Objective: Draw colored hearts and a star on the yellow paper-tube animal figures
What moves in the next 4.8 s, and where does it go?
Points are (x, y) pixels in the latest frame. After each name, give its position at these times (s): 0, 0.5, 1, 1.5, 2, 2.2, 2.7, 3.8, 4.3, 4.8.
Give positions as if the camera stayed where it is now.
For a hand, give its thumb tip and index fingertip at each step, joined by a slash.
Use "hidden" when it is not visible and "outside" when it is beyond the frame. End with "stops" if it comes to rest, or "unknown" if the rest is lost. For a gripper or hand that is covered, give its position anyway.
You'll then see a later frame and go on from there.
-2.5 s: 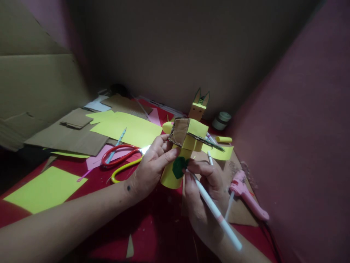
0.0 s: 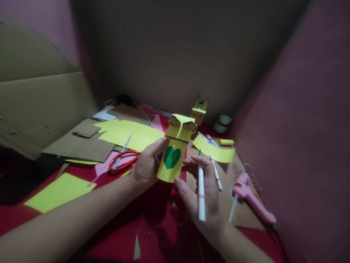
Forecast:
white marker with green tip: (201, 186) (213, 214) (209, 212) stops
right hand: (178, 180)/(190, 160) (191, 189)/(190, 179) (186, 187)/(183, 185) (184, 186)/(181, 185) (186, 185)/(183, 184) (185, 184)/(182, 186) (185, 185)/(181, 186) (185, 185)/(183, 186) (187, 185)/(185, 186) (184, 187)/(182, 186)

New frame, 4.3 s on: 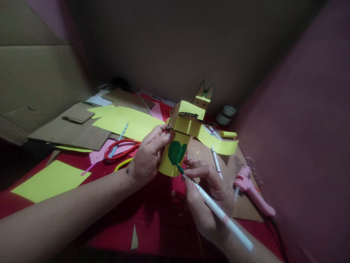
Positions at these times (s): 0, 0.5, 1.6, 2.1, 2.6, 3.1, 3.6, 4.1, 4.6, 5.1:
yellow paper-tube animal figure: (179, 138) (179, 138) (179, 138) (179, 138) (180, 140) (180, 140) (179, 139) (177, 138) (174, 131) (186, 135)
white marker with green tip: (214, 207) (213, 207) (215, 206) (217, 208) (219, 201) (225, 195) (224, 193) (198, 173) (211, 175) (198, 171)
left hand: (176, 131)/(178, 128) (177, 131)/(178, 128) (176, 131)/(177, 129) (174, 132)/(181, 132) (174, 131)/(184, 129) (174, 133)/(185, 133) (170, 130)/(186, 140) (172, 128)/(180, 129) (171, 124)/(180, 132) (183, 129)/(192, 129)
right hand: (189, 178)/(186, 179) (185, 179)/(183, 179) (189, 178)/(187, 177) (191, 180)/(188, 181) (196, 175)/(195, 170) (201, 170)/(201, 167) (206, 165)/(200, 159) (170, 172)/(187, 154) (189, 164)/(201, 152) (178, 164)/(194, 151)

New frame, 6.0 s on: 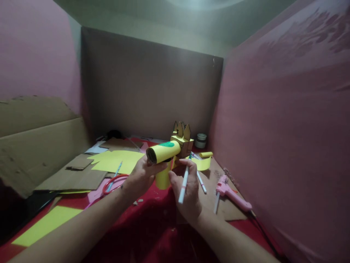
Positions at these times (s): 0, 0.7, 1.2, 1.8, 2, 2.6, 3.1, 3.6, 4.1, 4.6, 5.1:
yellow paper-tube animal figure: (170, 153) (168, 152) (166, 162) (167, 163) (168, 164) stops
white marker with green tip: (184, 183) (200, 184) (194, 172) (189, 179) (186, 181) (184, 187) (182, 189) (184, 188) (184, 188) (185, 188) (179, 192)
left hand: (173, 166)/(171, 150) (161, 158)/(168, 153) (159, 167)/(168, 156) (162, 170)/(169, 164) (163, 174)/(168, 166) (163, 177)/(169, 164) (164, 177)/(171, 161) (165, 178)/(172, 162) (165, 179)/(171, 163) (166, 179)/(171, 160) (165, 178)/(172, 165)
right hand: (172, 173)/(178, 163) (188, 172)/(184, 166) (178, 162)/(175, 159) (179, 173)/(176, 164) (177, 173)/(173, 167) (175, 179)/(172, 173) (171, 179)/(170, 175) (173, 178)/(171, 174) (173, 178)/(172, 174) (175, 178)/(173, 175) (167, 181)/(166, 180)

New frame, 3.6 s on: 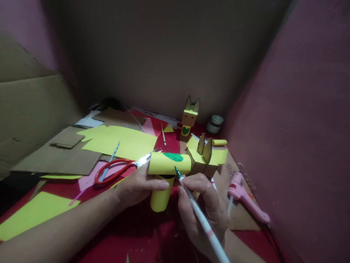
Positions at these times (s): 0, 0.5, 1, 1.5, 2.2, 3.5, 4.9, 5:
white marker with green tip: (201, 216) (202, 216) (203, 215) (193, 222) (204, 215) (211, 216) (196, 218) (196, 218)
right hand: (183, 189)/(182, 189) (183, 189)/(183, 189) (185, 188)/(184, 189) (175, 193)/(174, 197) (185, 188)/(184, 187) (190, 188)/(189, 192) (176, 191)/(175, 192) (175, 191)/(174, 191)

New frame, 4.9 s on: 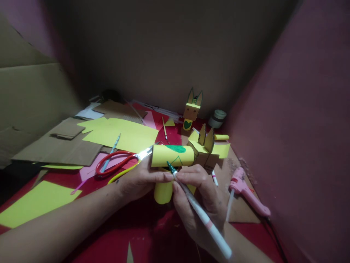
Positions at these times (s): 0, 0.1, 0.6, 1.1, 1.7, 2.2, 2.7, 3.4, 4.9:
white marker with green tip: (198, 209) (198, 209) (201, 207) (218, 202) (220, 203) (212, 207) (203, 211) (199, 210) (215, 203)
right hand: (177, 182)/(177, 183) (177, 182)/(176, 182) (180, 181)/(178, 181) (196, 173)/(194, 178) (198, 172)/(196, 178) (191, 177)/(190, 181) (182, 180)/(182, 184) (177, 183)/(178, 183) (193, 175)/(191, 181)

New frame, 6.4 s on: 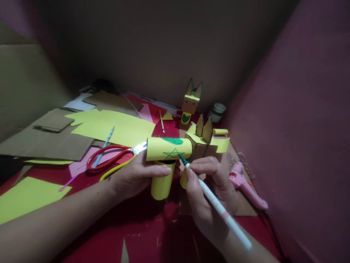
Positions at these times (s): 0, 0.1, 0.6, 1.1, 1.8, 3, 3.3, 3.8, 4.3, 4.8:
white marker with green tip: (214, 201) (217, 201) (216, 201) (212, 203) (211, 203) (213, 203) (212, 203) (211, 202) (211, 201) (207, 198)
right hand: (191, 171)/(191, 174) (193, 169)/(193, 173) (193, 170)/(193, 173) (190, 172)/(189, 176) (190, 173)/(189, 177) (190, 173)/(189, 177) (188, 173)/(188, 174) (186, 173)/(187, 173) (187, 172)/(186, 174) (184, 172)/(184, 169)

